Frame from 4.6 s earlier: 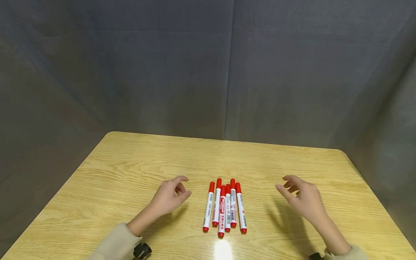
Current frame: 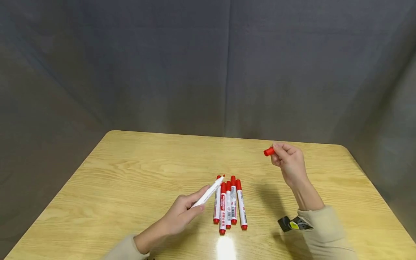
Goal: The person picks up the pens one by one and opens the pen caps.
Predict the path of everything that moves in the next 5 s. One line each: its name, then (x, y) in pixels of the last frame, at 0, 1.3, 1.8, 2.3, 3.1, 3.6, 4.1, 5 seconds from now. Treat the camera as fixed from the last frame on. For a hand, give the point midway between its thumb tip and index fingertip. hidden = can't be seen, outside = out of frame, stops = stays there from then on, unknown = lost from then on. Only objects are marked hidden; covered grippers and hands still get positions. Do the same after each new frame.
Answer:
white marker with red end: (204, 198) (156, 175) (142, 170) (140, 173) (142, 177) stops
red marker cap: (269, 152) (277, 166) (280, 166) (286, 165) (290, 166) (290, 167) (292, 169) (298, 171)
left hand: (209, 191) (161, 169) (148, 165) (146, 167) (147, 171) (145, 170) (141, 166) (145, 166)
right hand: (266, 146) (275, 158) (278, 158) (284, 157) (287, 159) (286, 160) (288, 160) (293, 163)

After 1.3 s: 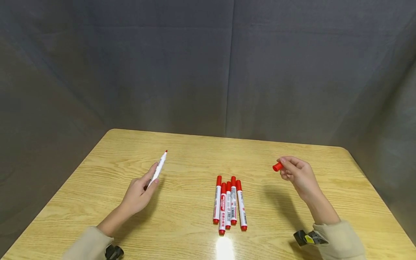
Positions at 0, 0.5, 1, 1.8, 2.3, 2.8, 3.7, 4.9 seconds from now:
white marker with red end: (156, 174) (142, 169) (141, 172) (142, 176) stops
red marker cap: (278, 167) (281, 167) (287, 167) (290, 167) (291, 169) (293, 170) (298, 173) (303, 182)
left hand: (162, 169) (148, 165) (146, 166) (148, 170) (145, 169) (141, 165) (146, 165) (152, 166)
right hand: (276, 159) (279, 159) (284, 159) (288, 160) (287, 161) (289, 161) (293, 165) (296, 173)

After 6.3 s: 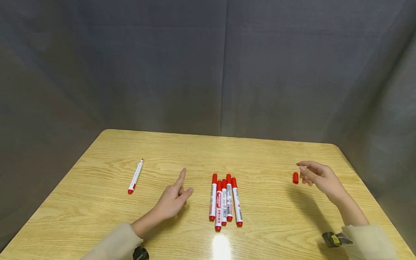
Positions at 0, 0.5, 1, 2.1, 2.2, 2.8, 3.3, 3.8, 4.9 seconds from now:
white marker with red end: (213, 200) (213, 200) (214, 199) (207, 197) (207, 196) (210, 188) (218, 188) (218, 189) (215, 201)
red marker cap: (214, 178) (214, 178) (215, 178) (211, 177) (211, 175) (215, 162) (224, 163) (227, 163) (262, 146)
left hand: (191, 175) (207, 188) (213, 192) (209, 191) (210, 191) (212, 183) (219, 186) (220, 186) (217, 193)
right hand: (294, 164) (291, 165) (291, 165) (284, 168) (282, 168) (251, 166) (229, 158) (225, 161) (260, 143)

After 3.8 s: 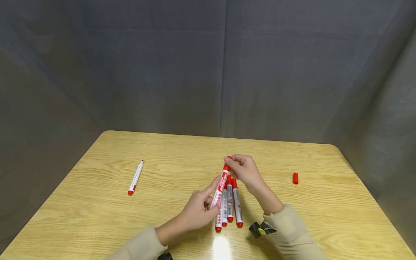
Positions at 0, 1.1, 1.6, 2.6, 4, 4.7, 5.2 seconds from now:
white marker with red end: (219, 190) (216, 202) (209, 190) (177, 177) (136, 169) (127, 169) (127, 174)
red marker cap: (228, 164) (263, 147) (265, 156) (271, 165) (280, 167) (285, 167) (286, 167)
left hand: (220, 187) (217, 194) (213, 185) (183, 172) (144, 164) (136, 166) (136, 169)
right hand: (225, 162) (260, 144) (262, 150) (268, 159) (276, 161) (281, 161) (283, 161)

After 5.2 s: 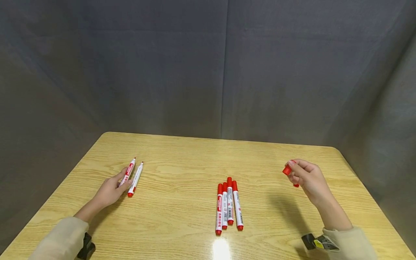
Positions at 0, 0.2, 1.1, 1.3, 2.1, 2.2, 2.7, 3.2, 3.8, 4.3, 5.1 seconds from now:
red marker cap: (287, 170) (289, 170) (292, 171) (292, 171) (299, 173) (300, 173) (306, 174) (305, 181) stops
left hand: (135, 171) (136, 172) (134, 173) (135, 173) (129, 166) (128, 166) (128, 165) (132, 165) (156, 169) (185, 180) (213, 199)
right hand: (284, 164) (285, 164) (288, 164) (289, 164) (293, 166) (294, 167) (299, 167) (298, 175) (298, 177) (306, 170) (306, 167)

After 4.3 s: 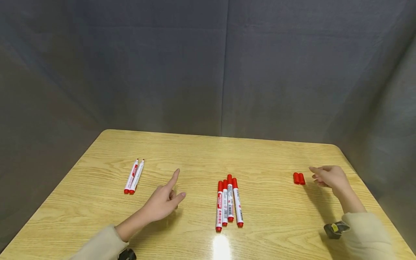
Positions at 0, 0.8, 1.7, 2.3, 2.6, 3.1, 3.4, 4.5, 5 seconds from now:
white marker with red end: (219, 209) (219, 209) (219, 209) (215, 206) (215, 201) (219, 193) (223, 194) (224, 184) (228, 178)
red marker cap: (220, 186) (220, 186) (220, 186) (218, 185) (219, 180) (224, 167) (229, 166) (239, 163) (244, 158)
left hand: (185, 178) (213, 196) (223, 203) (218, 199) (217, 196) (220, 189) (223, 191) (228, 179) (229, 176)
right hand: (306, 168) (306, 164) (302, 165) (292, 168) (275, 171) (244, 169) (234, 163) (239, 157) (244, 152)

